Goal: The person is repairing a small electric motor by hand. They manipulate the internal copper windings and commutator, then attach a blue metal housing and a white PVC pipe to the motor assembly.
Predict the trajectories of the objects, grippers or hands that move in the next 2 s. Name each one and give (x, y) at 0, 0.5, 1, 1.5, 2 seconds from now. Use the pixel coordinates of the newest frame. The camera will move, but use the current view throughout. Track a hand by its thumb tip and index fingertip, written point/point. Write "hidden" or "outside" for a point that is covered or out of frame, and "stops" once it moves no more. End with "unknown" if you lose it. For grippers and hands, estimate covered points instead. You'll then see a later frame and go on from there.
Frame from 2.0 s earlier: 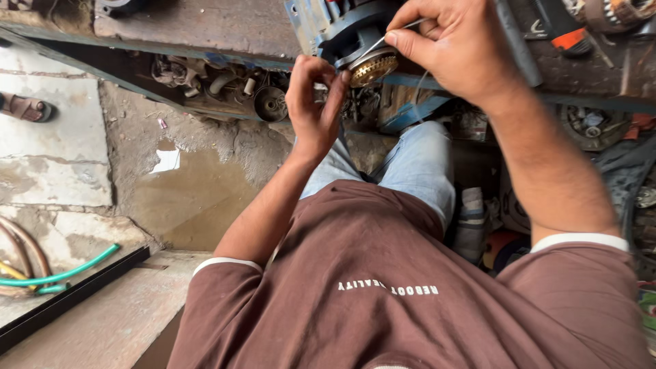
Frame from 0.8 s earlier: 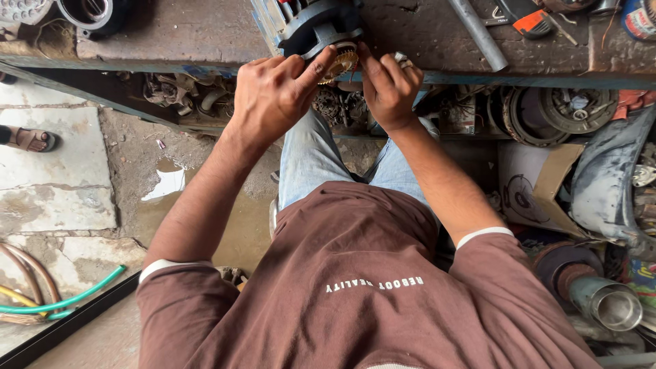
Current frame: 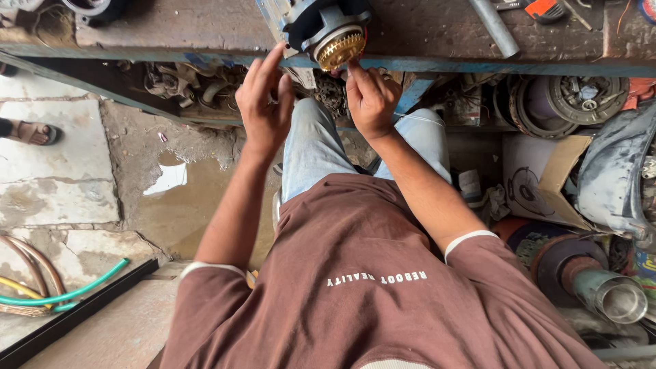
left hand: (284, 72)/(279, 41) (329, 156)/(328, 139) (315, 148)/(314, 136) (328, 125)/(328, 116) (332, 52)/(328, 48)
right hand: (354, 68)/(349, 55) (352, 75)/(355, 59) (354, 74)/(357, 56) (338, 62)/(331, 44) (338, 64)/(327, 46)

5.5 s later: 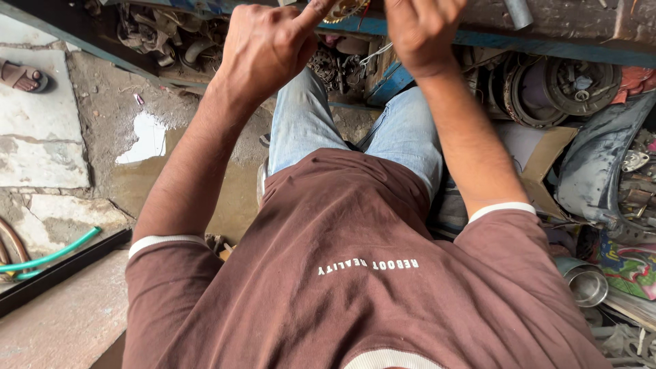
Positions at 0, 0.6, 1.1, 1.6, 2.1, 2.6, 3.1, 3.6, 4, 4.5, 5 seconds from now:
white string: (375, 53) (382, 75) (384, 68) (380, 61) (371, 74) (374, 76) (357, 78) (354, 78) (358, 48) hidden hidden
left hand: (308, 24)/outside (326, 22)/outside (327, 15)/outside (320, 21)/outside (318, 21)/outside (316, 15)/(316, 7) (361, 12)/(365, 21) (355, 15)/(357, 25) (350, 14)/(357, 19) (345, 15)/(343, 26) (346, 8)/(338, 19)
right hand: outside outside outside/(429, 27) outside/(408, 21) outside/(389, 5) (372, 3)/(370, 24) (370, 11)/(365, 25) (365, 19)/(364, 27) (372, 23)/(363, 29) (393, 11)/outside (395, 5)/(388, 4)

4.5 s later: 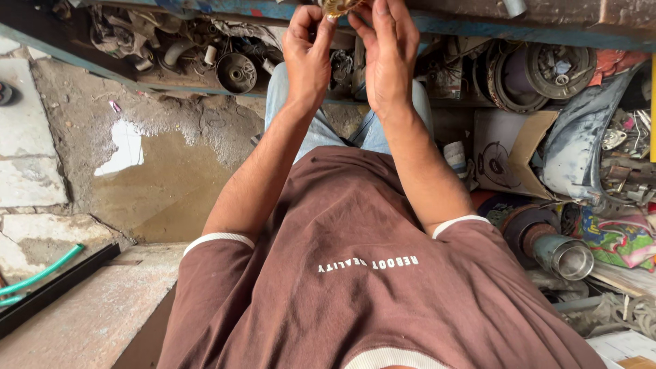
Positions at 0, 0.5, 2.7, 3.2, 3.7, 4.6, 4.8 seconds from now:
white string: hidden hidden hidden (283, 30) (346, 47) outside outside
left hand: (332, 14)/(329, 25) (333, 8)/(324, 20) (307, 24)/(308, 38) (301, 30)/(304, 24) outside (273, 20)/outside (269, 18)/outside

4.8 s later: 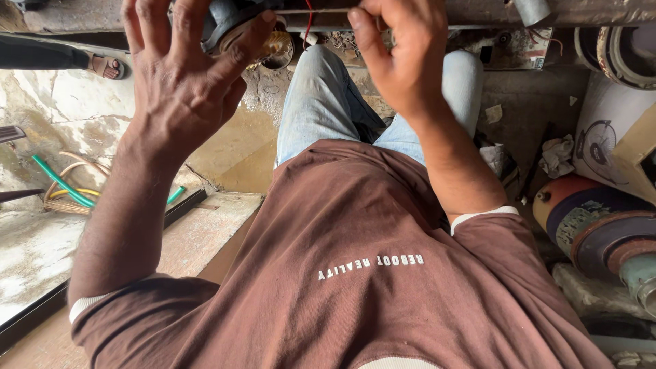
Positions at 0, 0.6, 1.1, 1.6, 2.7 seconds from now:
left hand: (225, 64)/(267, 28) (234, 70)/(267, 25) (236, 55)/(273, 17) (227, 58)/(267, 16) (251, 32)/(200, 2)
right hand: (355, 8)/(364, 20) (330, 8)/outside (318, 20)/(309, 7) (302, 22)/(299, 11) (302, 40)/(297, 18)

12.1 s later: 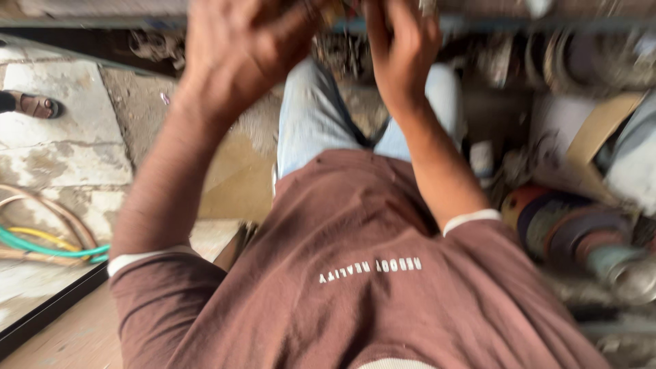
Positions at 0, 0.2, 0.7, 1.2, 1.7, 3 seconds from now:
white string: hidden (349, 19) (343, 36) (338, 51) (334, 63) (377, 41)
right hand: (376, 7)/(389, 31) (361, 24)/(379, 44) (368, 51)/(369, 77) (363, 66)/(362, 82) (340, 76)/(341, 82) (434, 37)/(484, 51)

